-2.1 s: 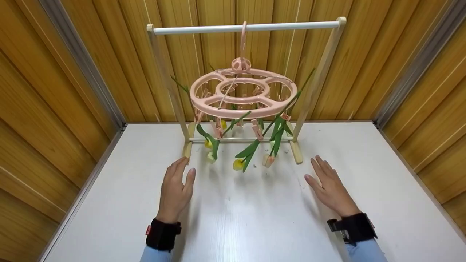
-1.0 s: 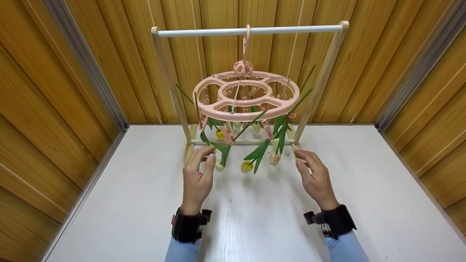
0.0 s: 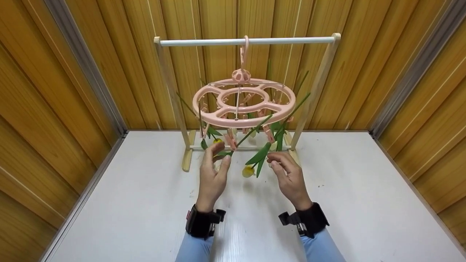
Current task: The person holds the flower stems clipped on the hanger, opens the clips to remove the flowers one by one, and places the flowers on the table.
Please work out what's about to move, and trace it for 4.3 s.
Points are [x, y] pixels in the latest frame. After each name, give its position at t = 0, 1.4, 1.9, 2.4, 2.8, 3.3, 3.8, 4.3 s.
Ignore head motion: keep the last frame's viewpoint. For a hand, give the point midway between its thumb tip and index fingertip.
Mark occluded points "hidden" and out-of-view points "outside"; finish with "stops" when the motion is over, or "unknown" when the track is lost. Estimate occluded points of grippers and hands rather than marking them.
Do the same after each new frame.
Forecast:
white tulip: [234, 148] [234, 148] [246, 149] [250, 149] [255, 149] stops
left hand: [230, 151] [237, 152] [239, 152] [245, 153] [246, 149] [246, 146] [242, 147] [241, 144]
right hand: [274, 160] [254, 160] [250, 163] stops

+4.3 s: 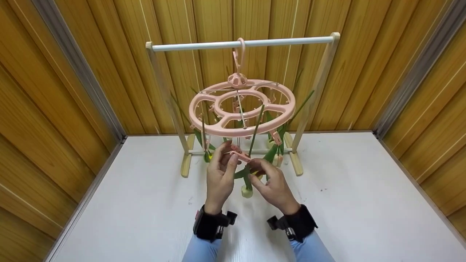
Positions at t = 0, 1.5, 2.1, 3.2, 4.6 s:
white tulip: [248, 164] [252, 167] [254, 166] [257, 166] [288, 164]
left hand: [239, 150] [242, 154] [243, 155] [237, 151] [246, 165]
right hand: [251, 171] [255, 174] [257, 174] [260, 173] [290, 170]

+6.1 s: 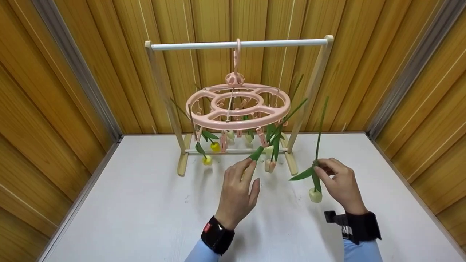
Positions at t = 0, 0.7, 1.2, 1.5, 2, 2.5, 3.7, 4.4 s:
white tulip: [316, 163] [320, 169] [322, 172] [322, 175] [322, 181] [322, 186] [320, 192] [320, 191]
left hand: [262, 173] [271, 179] [273, 180] [273, 182] [273, 184] [273, 186] [270, 185] [262, 177]
right hand: [318, 167] [324, 172] [325, 176] [326, 180] [329, 188] [330, 195] [324, 197] [319, 188]

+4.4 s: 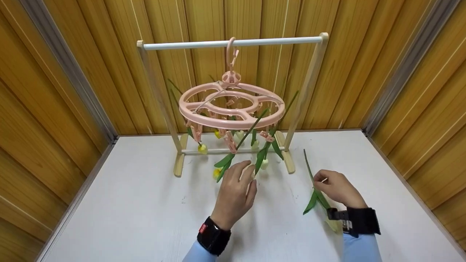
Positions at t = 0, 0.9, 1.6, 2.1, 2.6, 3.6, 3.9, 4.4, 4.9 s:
yellow tulip: [232, 155] [232, 155] [232, 155] [243, 158] [246, 161] stops
left hand: [259, 176] [235, 162] [235, 153] [241, 153] [242, 154] [239, 151] [237, 151] [234, 149] [234, 148]
right hand: [316, 186] [288, 175] [256, 171] [249, 171] [251, 168] [249, 172] [250, 170] [247, 172] [247, 173]

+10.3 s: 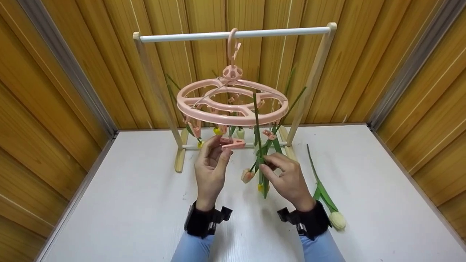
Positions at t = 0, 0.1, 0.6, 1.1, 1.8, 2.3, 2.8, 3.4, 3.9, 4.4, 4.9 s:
yellow tulip: [261, 156] [263, 156] [272, 155] [283, 154] [303, 154] [316, 158] [318, 160] [321, 160] [320, 161] [317, 163] [315, 168]
left hand: [229, 145] [229, 145] [225, 144] [225, 144] [228, 152] [235, 160] [242, 163] [248, 166] [249, 168] [254, 171] [259, 173]
right hand: [264, 165] [266, 164] [275, 162] [286, 160] [307, 160] [320, 165] [321, 168] [325, 166] [324, 167] [323, 170] [324, 172]

